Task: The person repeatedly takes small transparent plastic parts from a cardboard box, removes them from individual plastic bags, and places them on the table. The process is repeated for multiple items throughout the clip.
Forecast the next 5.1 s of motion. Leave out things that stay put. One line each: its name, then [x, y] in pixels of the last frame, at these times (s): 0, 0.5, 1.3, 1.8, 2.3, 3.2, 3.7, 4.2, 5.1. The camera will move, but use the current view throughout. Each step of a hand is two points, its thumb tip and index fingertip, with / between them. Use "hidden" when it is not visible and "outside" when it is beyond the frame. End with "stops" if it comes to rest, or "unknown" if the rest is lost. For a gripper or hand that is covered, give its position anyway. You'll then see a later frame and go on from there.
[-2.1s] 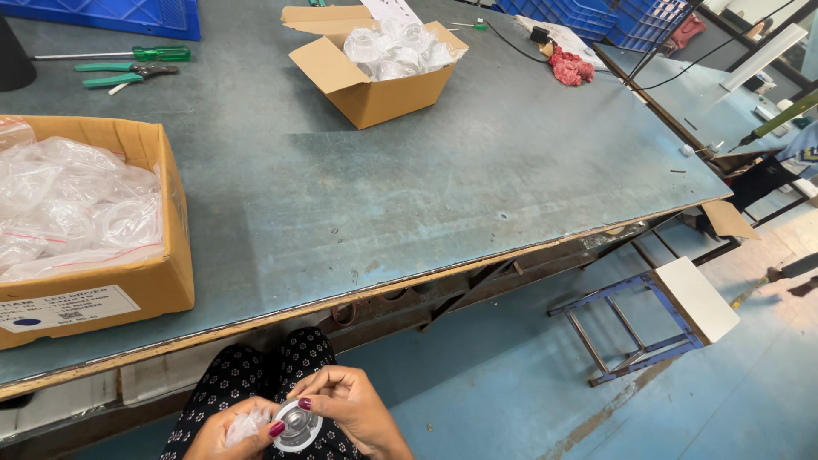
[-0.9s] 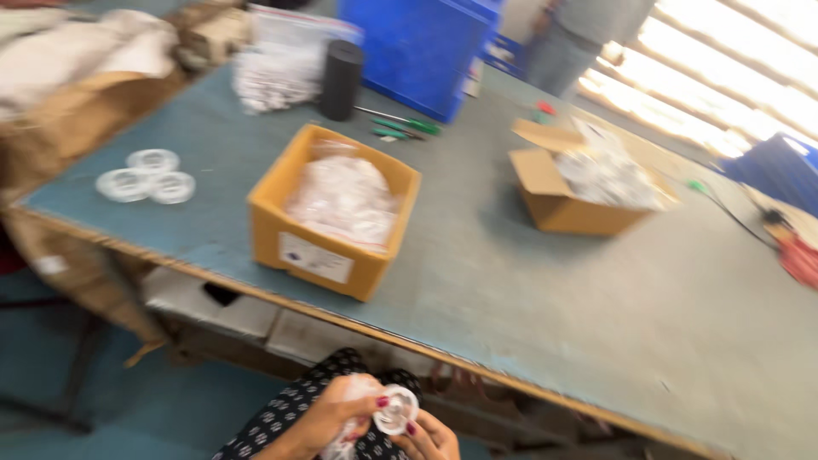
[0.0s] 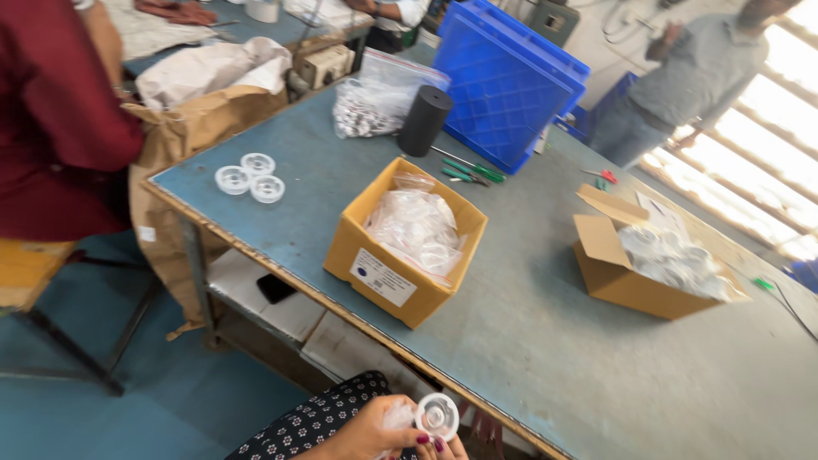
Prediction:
clear round plastic lens: [437, 417] [428, 407] [306, 272] [250, 205] stops
clear round plastic lens: hidden hidden hidden hidden hidden [433, 398] [417, 411] [389, 397] [378, 382]
bunch of crumpled empty plastic bags: [396, 423] [385, 413] [273, 324] [221, 242] [212, 283] [407, 410] [400, 420] [355, 416] [386, 426]
small clear zip bag: hidden hidden hidden hidden hidden [433, 398] [417, 411] [393, 392] [384, 398]
left hand: [423, 437]/[421, 426] [412, 426]/[413, 412] [296, 291]/[297, 293] [255, 212]/[252, 226] [244, 245]/[245, 252] [413, 437]/[414, 397] [393, 429]/[404, 404] [393, 408]/[389, 407] [394, 442]/[390, 416]
right hand: [431, 416]/[432, 386] [423, 412]/[425, 384] [402, 360]/[385, 345] [404, 356]/[393, 349] [462, 266]/[463, 255] [435, 374]/[442, 372] [432, 391]/[440, 383] [401, 398]/[391, 403] [383, 413]/[391, 398]

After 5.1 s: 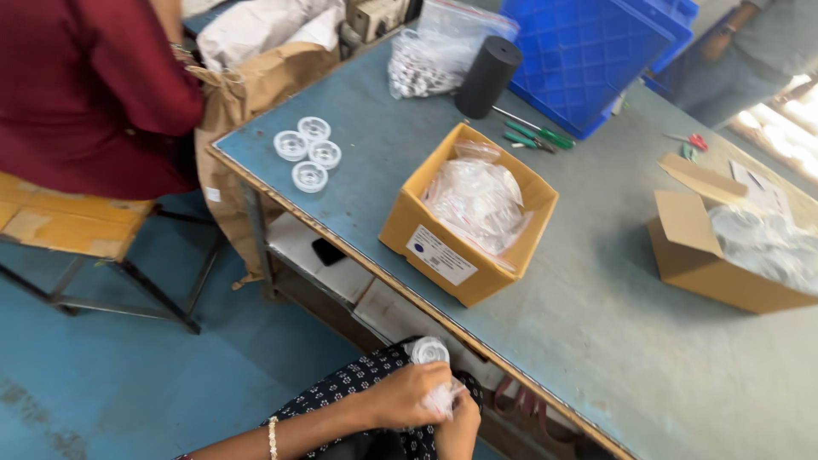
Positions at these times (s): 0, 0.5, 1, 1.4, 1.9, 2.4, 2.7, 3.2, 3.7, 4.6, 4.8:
clear round plastic lens: [429, 354] [453, 367] [446, 370] [439, 377] [488, 373] [463, 387] [453, 392] [441, 379] [446, 377] [450, 370] [453, 369]
white plastic ring: hidden hidden hidden hidden hidden [469, 394] [461, 401] [463, 394] [504, 378] [474, 366] [465, 371]
bunch of crumpled empty plastic bags: [437, 399] [400, 348] [403, 371] [404, 374] [413, 356] [410, 377] [393, 402] [396, 393] [400, 397] [418, 397] [418, 397]
small clear zip bag: [435, 371] [466, 381] [463, 385] [460, 392] [457, 368] [424, 373] hidden hidden hidden hidden hidden
left hand: [445, 415]/[441, 390] [440, 347]/[433, 329] [439, 349]/[446, 348] [438, 358]/[444, 356] [426, 335]/[429, 333] [422, 357]/[434, 344] [436, 375]/[452, 386] [426, 374]/[444, 378] [432, 373]/[451, 375] [445, 398]/[459, 354] [449, 399]/[461, 350]
right hand: [432, 384]/[441, 370] [458, 370]/[472, 354] [455, 382]/[458, 377] [452, 387]/[459, 383] [506, 389]/[506, 394] [476, 399]/[472, 400] [464, 399]/[460, 406] [474, 400]/[463, 399] [523, 388]/[529, 375] [481, 392]/[482, 381] [470, 393]/[470, 382]

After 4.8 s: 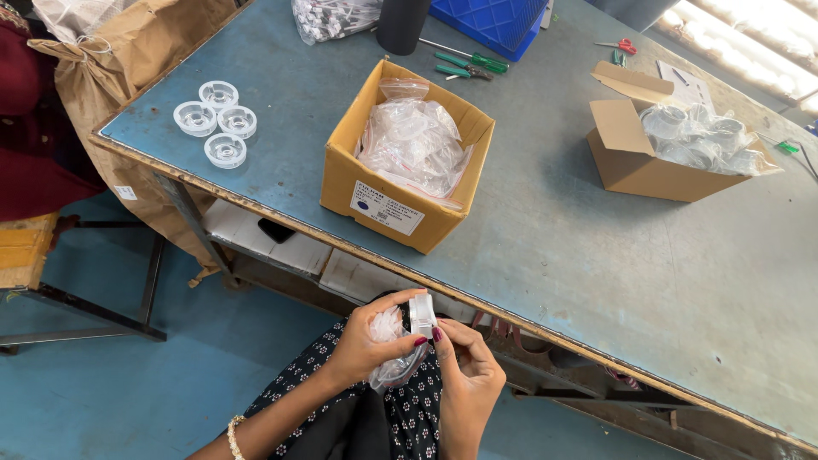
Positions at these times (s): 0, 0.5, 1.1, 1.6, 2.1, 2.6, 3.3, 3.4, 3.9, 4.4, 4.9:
clear round plastic lens: [419, 316] [419, 316] [421, 316] [422, 322] [418, 343] [424, 334] [422, 332] [421, 335] [418, 341] [421, 342] [416, 328]
white plastic ring: [431, 314] [430, 316] [433, 315] [432, 323] [427, 344] [427, 334] [423, 332] [421, 335] [418, 341] [422, 343] [429, 345]
bunch of crumpled empty plastic bags: [391, 349] [391, 345] [392, 343] [392, 346] [381, 361] [383, 356] [371, 354] stops
left hand: [420, 343]/[425, 295] [418, 344]/[422, 298] [419, 344]/[424, 299] [417, 347]/[423, 306] [405, 367]/[420, 331] [412, 353]/[428, 317] [399, 333]/[405, 334] [397, 331]/[405, 333] [393, 340]/[396, 337] [402, 338]/[404, 339] [397, 329]/[401, 332]
right hand: [439, 333]/[438, 324] [434, 336]/[435, 324] [436, 338]/[439, 326] [446, 337]/[440, 328] [430, 356]/[436, 308] [428, 342]/[425, 307] [414, 336]/[427, 310] [414, 336]/[425, 311] [415, 337]/[423, 318] [418, 338]/[422, 318] [442, 338]/[440, 328]

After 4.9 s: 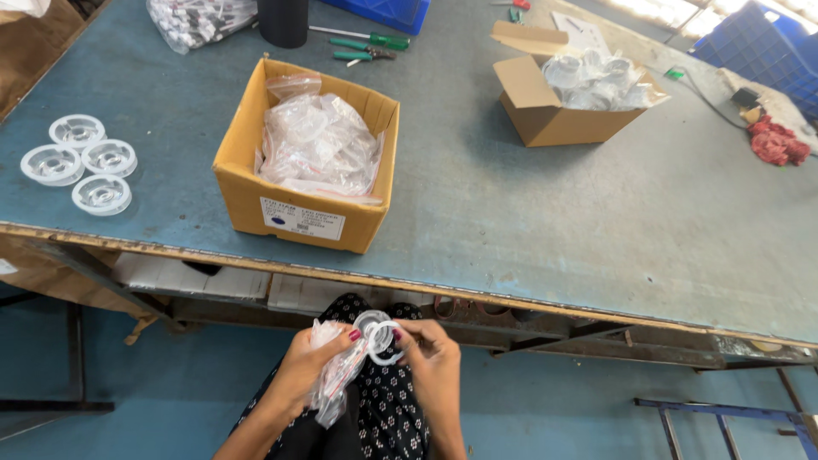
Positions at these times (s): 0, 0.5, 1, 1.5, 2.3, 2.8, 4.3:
clear round plastic lens: [372, 328] [375, 326] [385, 336] [385, 337] [378, 334] [379, 335] [369, 368]
white plastic ring: [386, 342] [402, 367] [390, 339] [389, 339] [387, 343] [387, 345] [369, 370]
left hand: [352, 335]/[358, 336] [357, 332]/[364, 331] [363, 342]/[369, 338] [371, 348]/[371, 342] [361, 342]/[366, 333] [362, 345]/[367, 335] [359, 356]/[356, 351]
right hand: [398, 332]/[394, 323] [410, 350]/[409, 336] [402, 327]/[402, 318] [406, 325]/[405, 321] [405, 326]/[404, 322] [402, 327]/[406, 326] [377, 354]/[378, 348]

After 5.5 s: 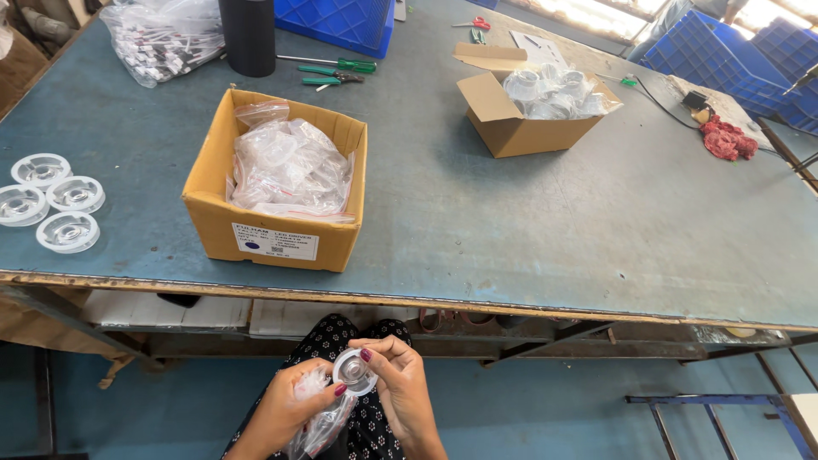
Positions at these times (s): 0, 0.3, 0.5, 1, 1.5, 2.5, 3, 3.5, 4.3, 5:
clear round plastic lens: [355, 372] [353, 369] [351, 369] [352, 364] [352, 354] [363, 340] [368, 333] [358, 331] [343, 354] [143, 204]
white plastic ring: [355, 372] [353, 369] [351, 369] [352, 364] [352, 354] [363, 340] [368, 333] [358, 331] [343, 354] [143, 204]
bunch of crumpled empty plastic bags: [316, 409] [312, 410] [308, 410] [314, 407] [318, 400] [335, 392] [342, 389] [328, 384] [300, 392] [69, 421]
left hand: [343, 387]/[346, 382] [337, 387]/[338, 382] [335, 386]/[338, 381] [333, 390]/[340, 374] [335, 376]/[338, 374] [350, 364]/[354, 358] [357, 358]/[360, 347] [348, 351]/[351, 346] [324, 376]/[325, 366] [75, 375]/[53, 385]
right hand: [368, 351]/[367, 350] [369, 350]/[367, 349] [368, 348]/[366, 348] [369, 346]/[368, 347] [377, 349]/[362, 341] [379, 359]/[371, 336] [377, 354]/[370, 330] [373, 349]/[362, 327] [363, 342]/[348, 338] [140, 186]/[164, 188]

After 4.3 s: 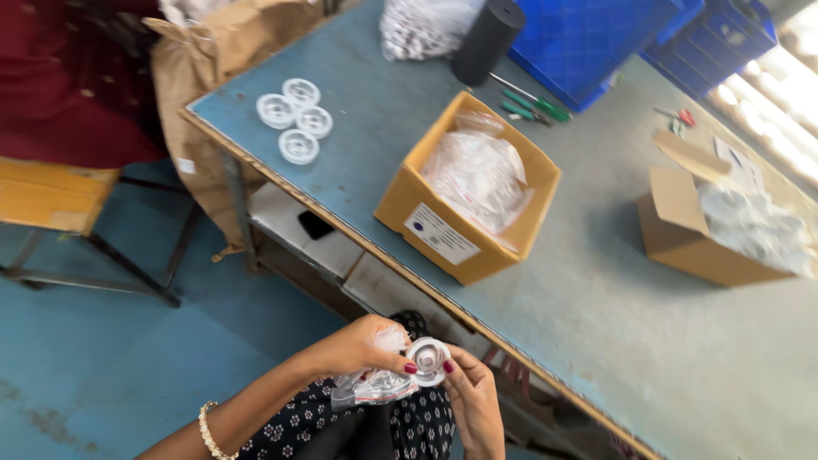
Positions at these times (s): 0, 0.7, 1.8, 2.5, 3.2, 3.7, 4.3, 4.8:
clear round plastic lens: [428, 360] [344, 150] [345, 117] stops
white plastic ring: [428, 360] [345, 150] [345, 115] stops
bunch of crumpled empty plastic bags: [381, 371] [221, 285] [302, 293] [318, 306] [401, 352] [374, 362] [374, 363] [393, 366]
small zip bag with clear lens: hidden hidden hidden [581, 210] [427, 368] [404, 371] [399, 372] [401, 387]
left hand: [409, 370]/[409, 361] [241, 254]/[224, 252] [312, 270]/[309, 227] [350, 268]/[343, 280] [419, 372]/[411, 373] [400, 388]/[393, 385] [398, 374]/[393, 360] [411, 396]/[417, 385]
right hand: [448, 360]/[434, 347] [352, 136]/[366, 145] [470, 208]/[491, 181] [614, 196]/[610, 199] [442, 352]/[446, 359] [404, 376]/[401, 381] [414, 386]/[417, 380] [398, 382]/[411, 357]

